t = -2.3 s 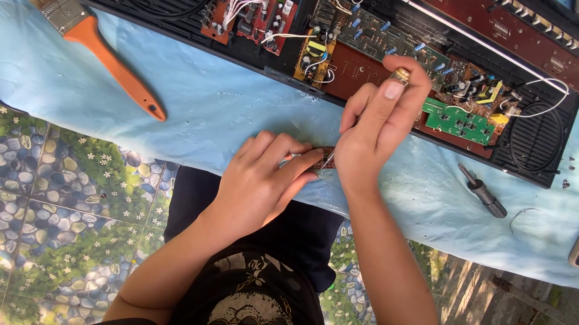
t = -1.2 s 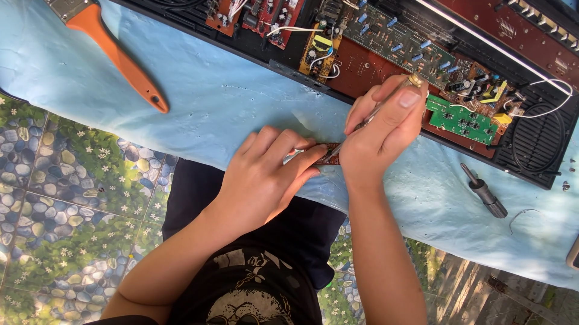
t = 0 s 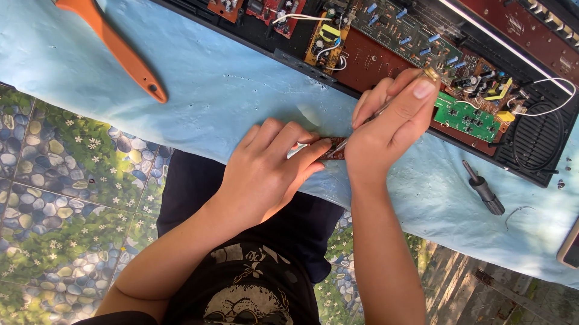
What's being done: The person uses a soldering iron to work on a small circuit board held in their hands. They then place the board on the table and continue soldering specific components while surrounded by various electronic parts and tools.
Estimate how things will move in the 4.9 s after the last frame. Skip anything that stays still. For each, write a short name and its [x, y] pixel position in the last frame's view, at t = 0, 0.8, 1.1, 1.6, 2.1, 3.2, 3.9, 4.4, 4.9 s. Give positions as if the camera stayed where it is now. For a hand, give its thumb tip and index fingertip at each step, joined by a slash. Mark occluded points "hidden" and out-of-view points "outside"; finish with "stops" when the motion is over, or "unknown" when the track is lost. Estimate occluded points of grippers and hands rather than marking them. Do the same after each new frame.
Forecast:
right hand: [422, 81]/[388, 96] [432, 88]/[392, 99] [422, 84]/[388, 95] [425, 91]/[393, 100] [425, 89]/[393, 100] [412, 79]/[387, 94] [414, 84]/[388, 99] stops

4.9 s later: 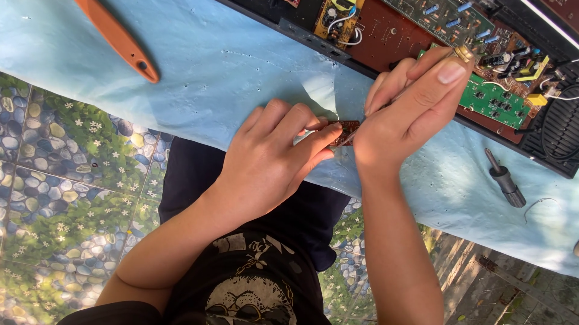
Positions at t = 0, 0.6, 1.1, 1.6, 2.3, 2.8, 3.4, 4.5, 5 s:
clear-handled tester screwdriver with brass cap: [404, 97] [416, 100] [413, 111] [411, 105] [407, 97] [417, 99] [411, 107] [407, 101] [409, 103]
right hand: [450, 63]/[412, 80] [470, 76]/[425, 86] [458, 97]/[424, 94] [464, 87]/[422, 89] [455, 70]/[415, 85] [470, 78]/[421, 80] [464, 86]/[420, 98] [430, 69]/[390, 99] [428, 74]/[392, 99]

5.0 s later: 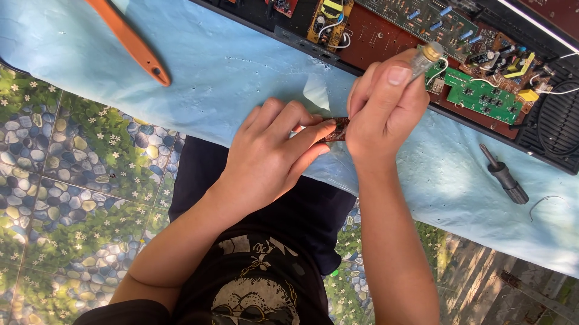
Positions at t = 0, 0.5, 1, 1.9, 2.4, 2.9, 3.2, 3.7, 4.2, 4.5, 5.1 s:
clear-handled tester screwdriver with brass cap: [387, 94] [387, 92] [374, 82] [369, 82] [377, 86] [378, 89] [380, 89] [382, 89] [386, 90] [386, 90] [377, 90]
right hand: [400, 65]/[374, 92] [397, 63]/[374, 85] [375, 52]/[361, 80] [374, 51]/[357, 81] [386, 54]/[369, 85] [389, 58]/[370, 81] [385, 61]/[369, 83] [389, 61]/[375, 89] [393, 62]/[376, 90] [396, 60]/[375, 86] [378, 64]/[365, 86]

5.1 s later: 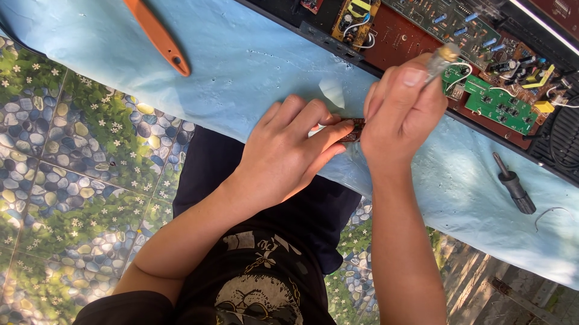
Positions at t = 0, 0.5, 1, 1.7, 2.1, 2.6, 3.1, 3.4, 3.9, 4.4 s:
clear-handled tester screwdriver with brass cap: [404, 93] [407, 89] [410, 89] [413, 91] [406, 88] [457, 101] [455, 126] [463, 131] [475, 123] [481, 138]
left hand: [345, 142]/[345, 126] [346, 143]/[345, 125] [346, 143]/[346, 127] [347, 147]/[349, 126] [346, 145]/[347, 125] [349, 145]/[355, 122] [354, 152]/[349, 150] [292, 174]/[274, 182] [270, 125]/[272, 127] [355, 150]/[363, 102]
right hand: [409, 67]/[391, 88] [416, 60]/[392, 82] [423, 56]/[401, 86] [426, 61]/[401, 80] [414, 57]/[391, 78] [515, 77]/[448, 95] [547, 118]/[473, 102] [533, 123]/[463, 113] [543, 120]/[481, 109] [532, 157]/[471, 126]

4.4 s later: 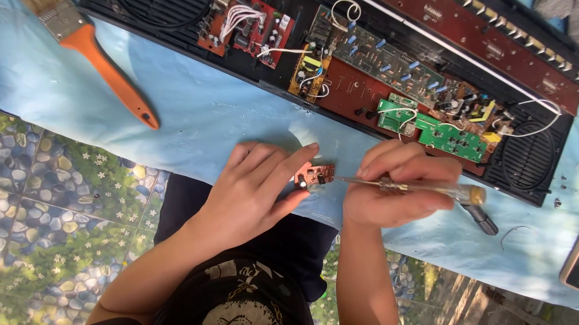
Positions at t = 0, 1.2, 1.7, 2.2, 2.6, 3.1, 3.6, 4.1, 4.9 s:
small brown circuit board: [315, 175] [304, 174] [303, 171] [301, 168] [301, 166] [305, 175] [313, 183] [306, 237] [303, 268]
clear-handled tester screwdriver with brass cap: [407, 186] [423, 207] [367, 233] [367, 231] [362, 227] [390, 216] [381, 202] [368, 279] [366, 311]
left hand: [310, 192]/[314, 149] [308, 181]/[306, 149] [305, 177]/[310, 146] [299, 173]/[306, 144] [304, 173]/[306, 144] [296, 172]/[310, 153] [310, 194]/[308, 164] [293, 247]/[303, 232] [288, 286]/[299, 271]
right hand: [443, 207]/[403, 172] [458, 205]/[419, 196] [375, 230]/[384, 235] [388, 242]/[379, 234] [382, 239]/[378, 232] [415, 237]/[409, 229] [350, 200]/[363, 170] [335, 242]/[330, 239] [338, 277]/[331, 272]

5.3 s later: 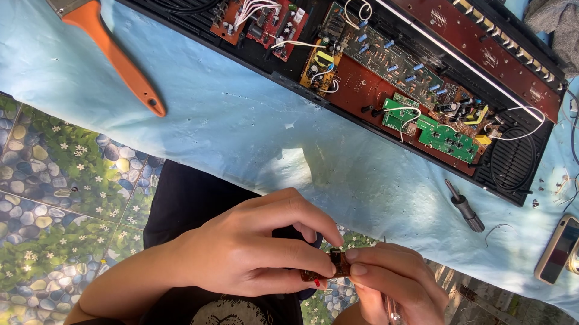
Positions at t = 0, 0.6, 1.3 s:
small brown circuit board: [327, 266] [326, 256] [337, 205]
clear-handled tester screwdriver with brass cap: [391, 305] [393, 280] [364, 274]
left hand: [321, 282]/[330, 272] [320, 284]/[329, 256] [330, 213]/[334, 202]
right hand: [361, 275]/[353, 270] [355, 258]/[351, 251] [346, 232]/[351, 221]

